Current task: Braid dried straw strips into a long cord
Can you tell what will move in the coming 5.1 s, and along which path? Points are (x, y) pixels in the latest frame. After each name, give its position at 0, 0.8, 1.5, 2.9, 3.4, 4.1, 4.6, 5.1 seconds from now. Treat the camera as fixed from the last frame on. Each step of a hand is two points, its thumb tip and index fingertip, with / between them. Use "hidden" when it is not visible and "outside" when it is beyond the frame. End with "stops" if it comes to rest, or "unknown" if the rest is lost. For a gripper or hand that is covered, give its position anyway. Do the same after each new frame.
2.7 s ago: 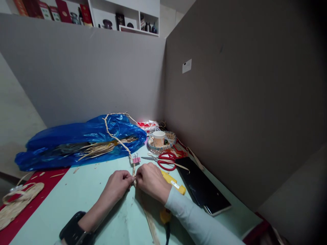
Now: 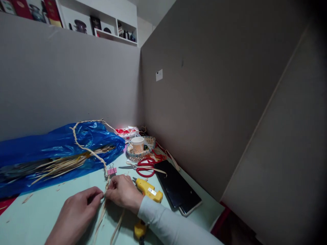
loose dried straw strip: (173, 161) (173, 161) (173, 161) hidden hidden (160, 150) (151, 191) (122, 199)
left hand: (105, 194)/(103, 200) (111, 188)/(105, 197) (110, 194)/(105, 205) (111, 191)/(104, 204) stops
right hand: (107, 195)/(106, 194) (107, 193)/(109, 191) (112, 196)/(114, 197) unknown

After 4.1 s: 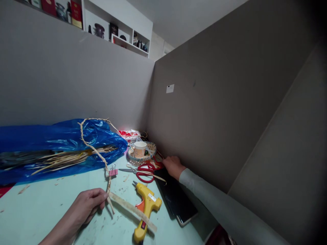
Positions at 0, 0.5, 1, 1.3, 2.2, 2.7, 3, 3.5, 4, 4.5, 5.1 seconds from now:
loose dried straw strip: (161, 157) (164, 194) (129, 200) (124, 205) (131, 207) (125, 213) (116, 188) (118, 210) (120, 224) (125, 219) (120, 227)
left hand: (112, 192)/(103, 205) (112, 190)/(105, 207) (112, 190)/(108, 204) (112, 190)/(109, 200) (113, 194)/(112, 195) (115, 192)/(112, 197) (116, 194)/(114, 196) (113, 189)/(106, 200) (112, 190)/(109, 196) (113, 191)/(108, 193) (113, 192)/(105, 200)
right hand: (163, 166)/(165, 165) (157, 188)/(152, 185) (131, 197)/(125, 200) (123, 202)/(120, 204) (119, 193)/(122, 206) (113, 201)/(121, 209) (115, 200)/(115, 205) (116, 221)/(128, 221) (117, 208)/(119, 215) (109, 196)/(108, 199) (114, 195)/(113, 200)

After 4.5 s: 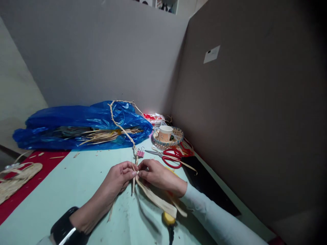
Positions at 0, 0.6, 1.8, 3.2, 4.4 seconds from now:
loose dried straw strip: (155, 199) (152, 206) (147, 223) (117, 210) hidden
left hand: (142, 171)/(137, 170) (141, 171)/(135, 177) (138, 177)/(137, 179) (141, 173)/(139, 178) (136, 183)/(141, 187)

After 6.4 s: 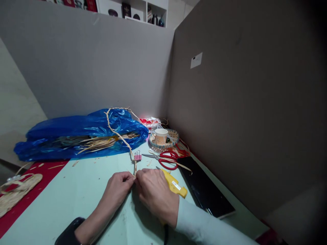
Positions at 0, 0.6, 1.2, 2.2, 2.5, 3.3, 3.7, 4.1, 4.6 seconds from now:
left hand: (136, 179)/(132, 187) (136, 179)/(134, 184) (135, 181)/(135, 189) (134, 194)/(140, 193) (129, 203)/(140, 192) (138, 184)/(135, 182) (140, 185)/(136, 184) (135, 180)/(133, 187) (137, 179)/(131, 187)
right hand: (140, 182)/(140, 184) (132, 190)/(134, 191) (135, 178)/(136, 189) (135, 180)/(136, 189) (133, 180)/(133, 188) (135, 180)/(139, 190) (135, 180)/(136, 189) (137, 180)/(137, 189) (138, 181)/(139, 189)

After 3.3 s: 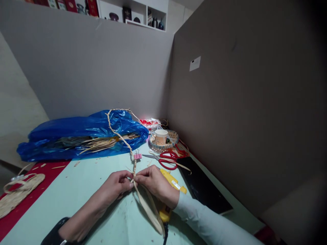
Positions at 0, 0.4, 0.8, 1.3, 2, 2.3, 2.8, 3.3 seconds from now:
left hand: (139, 183)/(136, 181) (140, 184)/(137, 183) (135, 180)/(134, 186) (137, 179)/(132, 187) (137, 181)/(133, 187) (136, 177)/(130, 186) (135, 181)/(133, 192) (134, 188)/(139, 193)
right hand: (136, 180)/(139, 189) (136, 179)/(137, 188) (137, 180)/(137, 188) (139, 180)/(140, 188) (136, 200)/(132, 202) (140, 165)/(144, 178) (135, 181)/(136, 189) (137, 183)/(138, 192)

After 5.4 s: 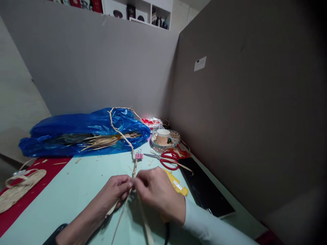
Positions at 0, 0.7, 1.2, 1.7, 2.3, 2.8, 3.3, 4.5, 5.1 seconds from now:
left hand: (138, 180)/(130, 190) (138, 185)/(136, 195) (134, 184)/(131, 200) (137, 194)/(135, 205) (139, 183)/(134, 191) (137, 185)/(135, 193) (138, 184)/(136, 189) (136, 186)/(136, 195) (138, 178)/(135, 184)
right hand: (134, 180)/(139, 189) (134, 184)/(136, 192) (136, 183)/(135, 187) (135, 182)/(137, 184) (138, 187)/(137, 192) (136, 205)/(133, 202) (139, 179)/(137, 181) (135, 185)/(136, 196) (132, 184)/(135, 194)

